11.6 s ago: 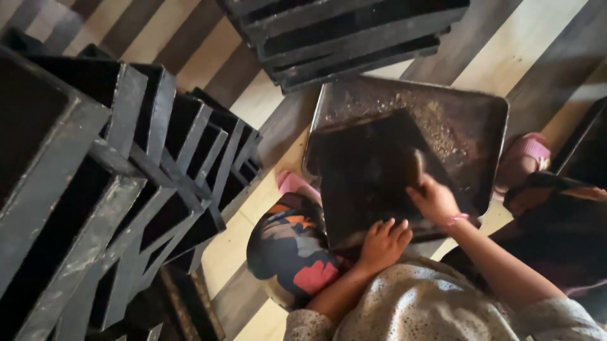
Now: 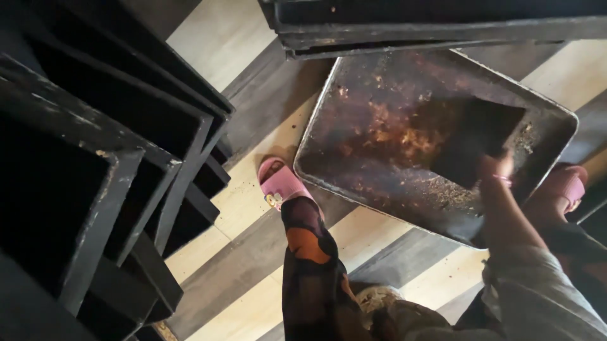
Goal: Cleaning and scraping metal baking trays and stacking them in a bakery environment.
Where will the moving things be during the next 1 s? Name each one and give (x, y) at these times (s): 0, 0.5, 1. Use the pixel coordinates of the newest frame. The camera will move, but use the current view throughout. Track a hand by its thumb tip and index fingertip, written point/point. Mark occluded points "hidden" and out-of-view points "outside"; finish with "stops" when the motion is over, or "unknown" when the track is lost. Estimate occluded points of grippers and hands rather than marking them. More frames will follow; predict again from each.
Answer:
metal scraper with brown handle: (477, 140) (416, 150) (390, 170)
right hand: (473, 144)/(487, 134) (421, 159)/(433, 149) (405, 186)/(412, 177)

